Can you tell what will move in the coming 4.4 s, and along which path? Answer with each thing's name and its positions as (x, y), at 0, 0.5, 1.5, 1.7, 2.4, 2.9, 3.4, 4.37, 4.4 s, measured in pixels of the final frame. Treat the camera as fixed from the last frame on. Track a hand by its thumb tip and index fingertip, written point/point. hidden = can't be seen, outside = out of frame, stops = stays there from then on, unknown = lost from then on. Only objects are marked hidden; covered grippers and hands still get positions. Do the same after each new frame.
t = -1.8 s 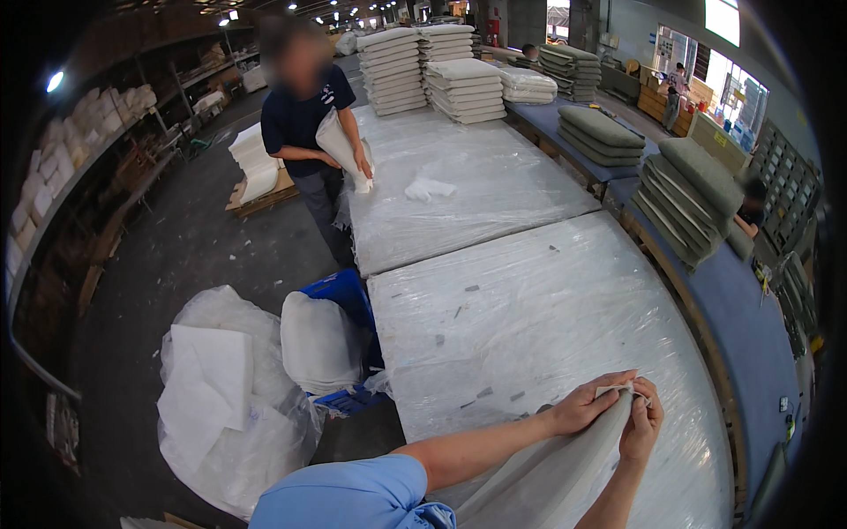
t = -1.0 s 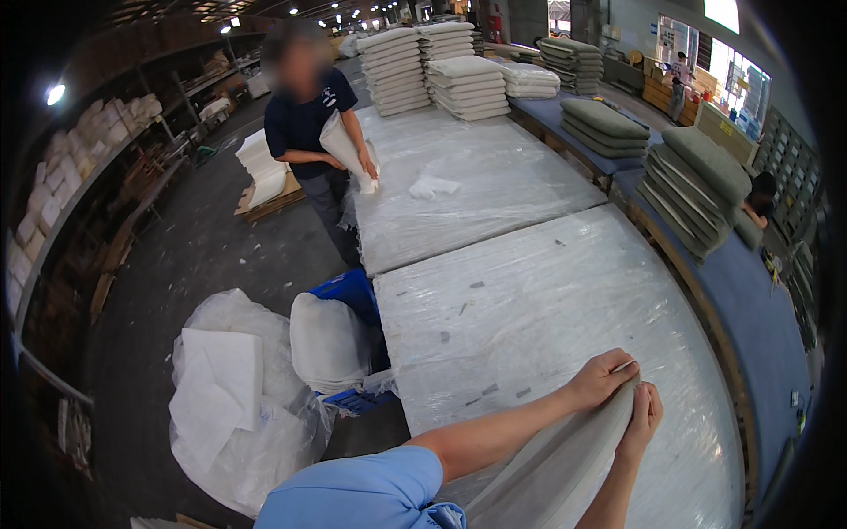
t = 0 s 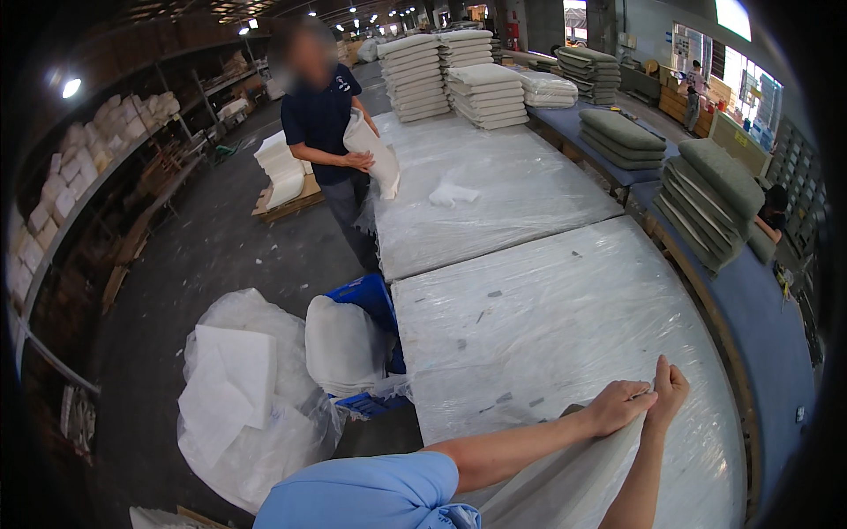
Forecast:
light grey covered cushion: (578, 484) (580, 478) (536, 449) (514, 459) (498, 508) (470, 506) (459, 501) stops
left hand: (654, 394)/(636, 407) (652, 392)/(639, 405) (552, 346)/(555, 359) (477, 356)/(485, 363) (431, 436)/(438, 443) (422, 476)/(413, 481) (434, 470)/(409, 471) (441, 449)/(417, 457) (441, 449)/(417, 457)
right hand: (663, 356)/(662, 385) (659, 354)/(657, 382) (559, 512)/(548, 509) (584, 518)/(568, 506) outside/(608, 526) outside/(575, 522) (534, 517)/(549, 519) (534, 478)/(555, 493) (535, 477)/(555, 492)

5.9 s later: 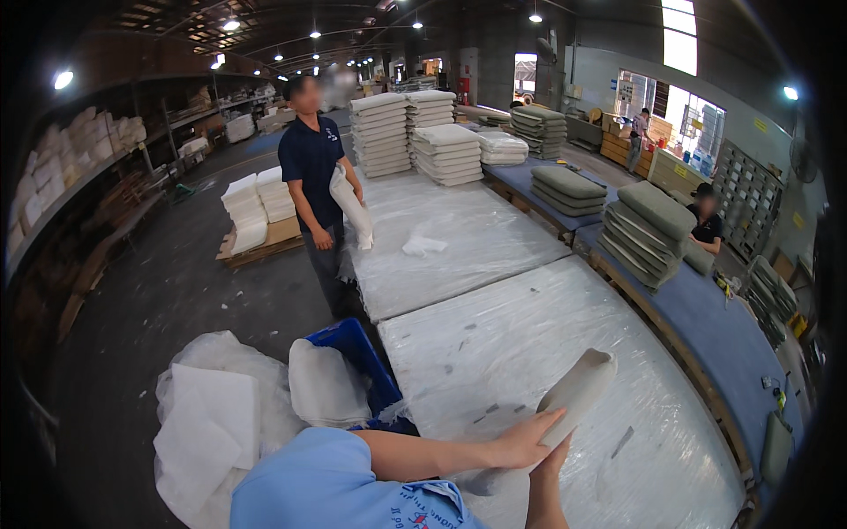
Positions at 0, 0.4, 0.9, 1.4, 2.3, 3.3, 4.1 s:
left hand: (545, 445)/(560, 400) (549, 455)/(558, 411) (546, 451)/(558, 406) (543, 456)/(555, 410) (542, 451)/(552, 407) (604, 363)/(604, 351) (605, 356)/(607, 367)
right hand: (573, 424)/(558, 412) (569, 407)/(598, 396) (592, 366)/(622, 358) (612, 354)/(640, 350) (595, 346)/(606, 359) (609, 330)/(604, 342) (625, 333)/(617, 360)

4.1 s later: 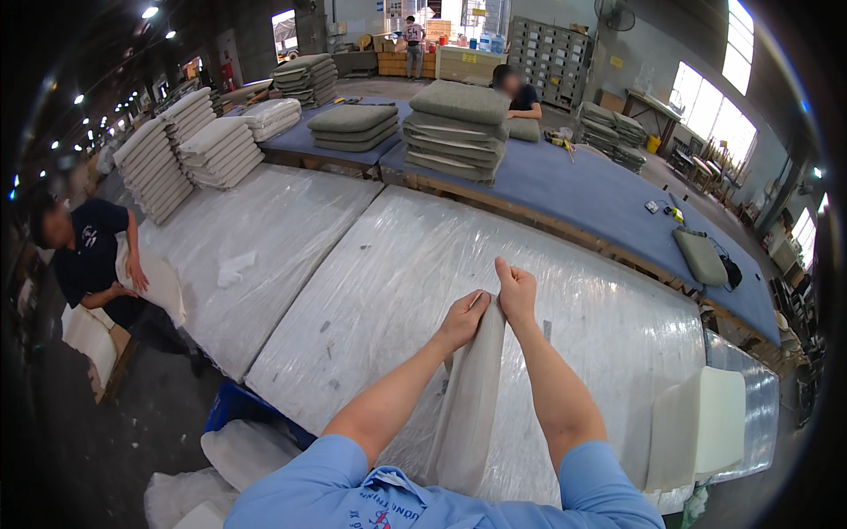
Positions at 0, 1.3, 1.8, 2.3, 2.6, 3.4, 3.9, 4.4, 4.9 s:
light grey covered cushion: (472, 390) (484, 382) (495, 387) (505, 384) (501, 386) (467, 375) (469, 394) (463, 384) (456, 390)
left hand: (487, 294)/(495, 301) (489, 283)/(500, 297) (495, 288)/(504, 302) (504, 290)/(499, 309) (502, 304)/(489, 310) (488, 290)/(488, 313) (479, 291)/(475, 305) (480, 277)/(479, 305) (489, 291)/(484, 307)
right hand: (496, 257)/(503, 288) (486, 257)/(501, 281) (492, 267)/(509, 285) (480, 271)/(500, 283) (465, 275)/(487, 284) (462, 403)/(466, 394) (458, 319)/(465, 327) (463, 305)/(474, 322) (447, 378)/(462, 373)

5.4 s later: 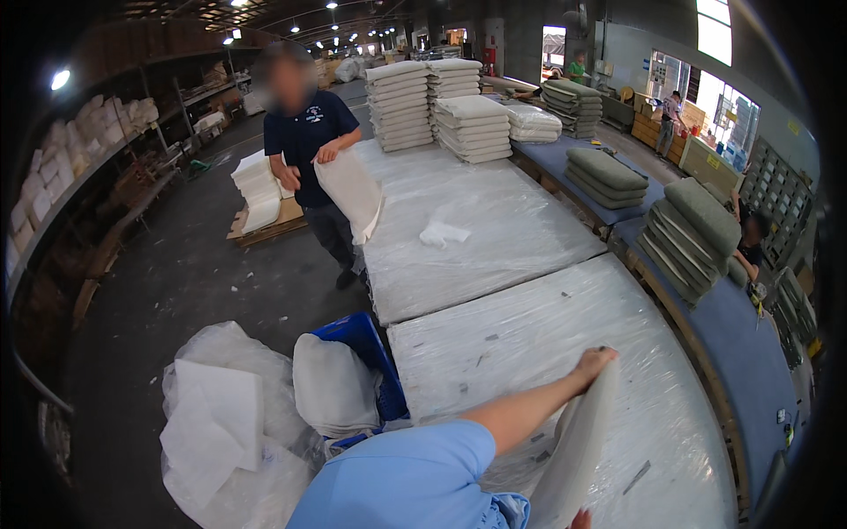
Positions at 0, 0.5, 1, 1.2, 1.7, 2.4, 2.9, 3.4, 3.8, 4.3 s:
light grey covered cushion: (578, 450) (575, 436) (559, 425) (553, 432) (552, 453) (550, 462) (553, 463) (570, 475) (554, 485) (559, 487)
left hand: (616, 351)/(614, 363) (525, 340)/(531, 350) (481, 371)/(485, 382) (471, 384)/(459, 382) (557, 471)/(570, 433) (537, 461)/(564, 443) (536, 464)/(546, 436) (555, 496)/(559, 453) (532, 509)/(540, 470) (532, 516)/(544, 475)
right hand: (578, 526)/(586, 507) (626, 500)/(622, 488) (661, 436)/(644, 438) (666, 445)/(647, 446) (651, 481)/(634, 476) (530, 505)/(531, 487) (566, 473)/(573, 447) (580, 488)/(587, 458) (569, 502)/(580, 468) (569, 507)/(584, 477)

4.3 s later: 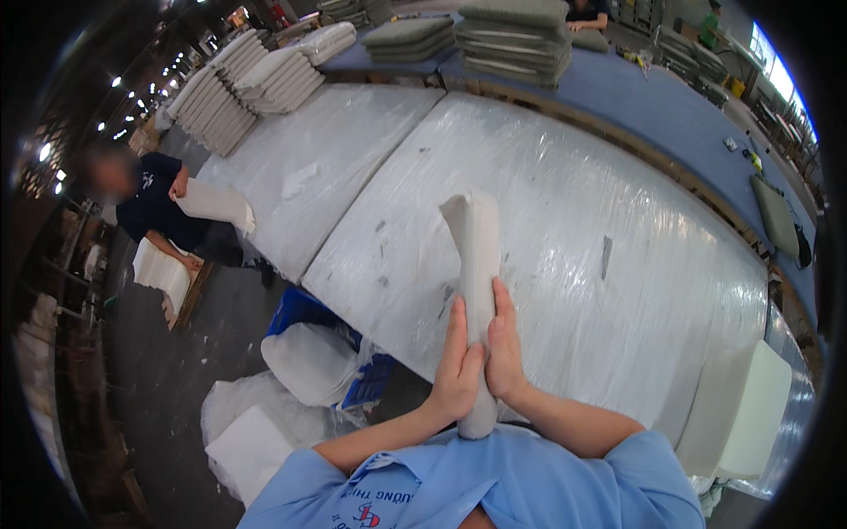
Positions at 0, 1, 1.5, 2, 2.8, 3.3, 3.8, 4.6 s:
light grey covered cushion: (478, 304) (495, 311) (490, 299) (492, 295) (492, 292) (495, 296) (486, 290) (461, 285)
left hand: (475, 347)/(458, 303) (486, 376)/(476, 325) (475, 295)/(465, 267) (480, 255)/(471, 234) (472, 203)/(478, 193) (488, 212)/(479, 194) (483, 309)/(467, 271) (440, 360)/(456, 334)
right hand: (497, 317)/(500, 282) (512, 364)/(515, 319) (508, 292)/(513, 255) (508, 259)/(511, 228) (515, 216)/(509, 198) (516, 194)/(501, 186) (505, 282)/(509, 253) (453, 339)/(452, 329)

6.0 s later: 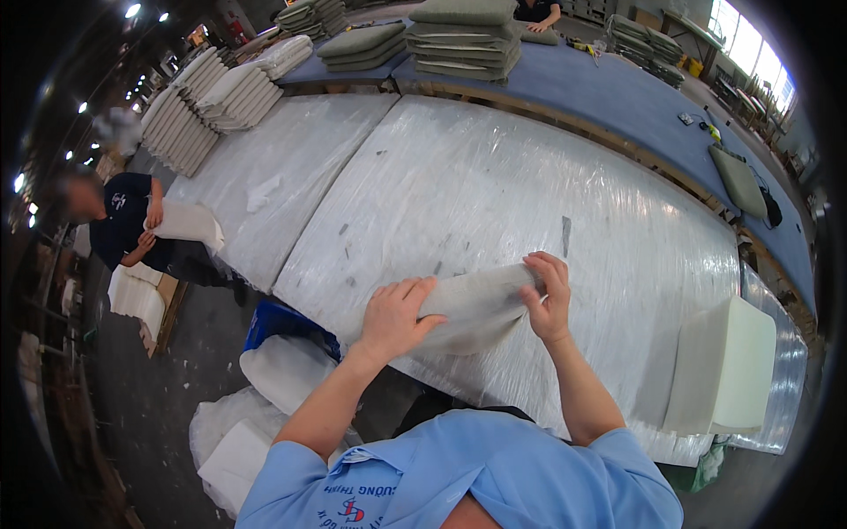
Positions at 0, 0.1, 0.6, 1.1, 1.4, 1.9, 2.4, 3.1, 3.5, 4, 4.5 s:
light grey covered cushion: (450, 311) (446, 312) (444, 312) (447, 316) (463, 329) (465, 355) (474, 372) (470, 359) (467, 334) (453, 307) (456, 311)
left hand: (441, 320)/(430, 281) (456, 318)/(450, 276) (514, 303)/(503, 271) (518, 305)/(505, 300) (515, 338)/(503, 337) (506, 355)/(499, 344) (489, 331)/(479, 325) (430, 343)/(437, 336) (346, 349)/(367, 346) (483, 301)/(479, 269) (419, 304)/(411, 284)
right hand: (523, 284)/(532, 261) (507, 306)/(524, 263) (519, 306)/(525, 266) (525, 301)/(529, 285) (541, 328)/(545, 327) (529, 357)/(525, 342) (501, 330)/(504, 319) (546, 325)/(537, 329) (580, 325)/(561, 308) (565, 265)/(550, 257) (568, 264)/(549, 258)

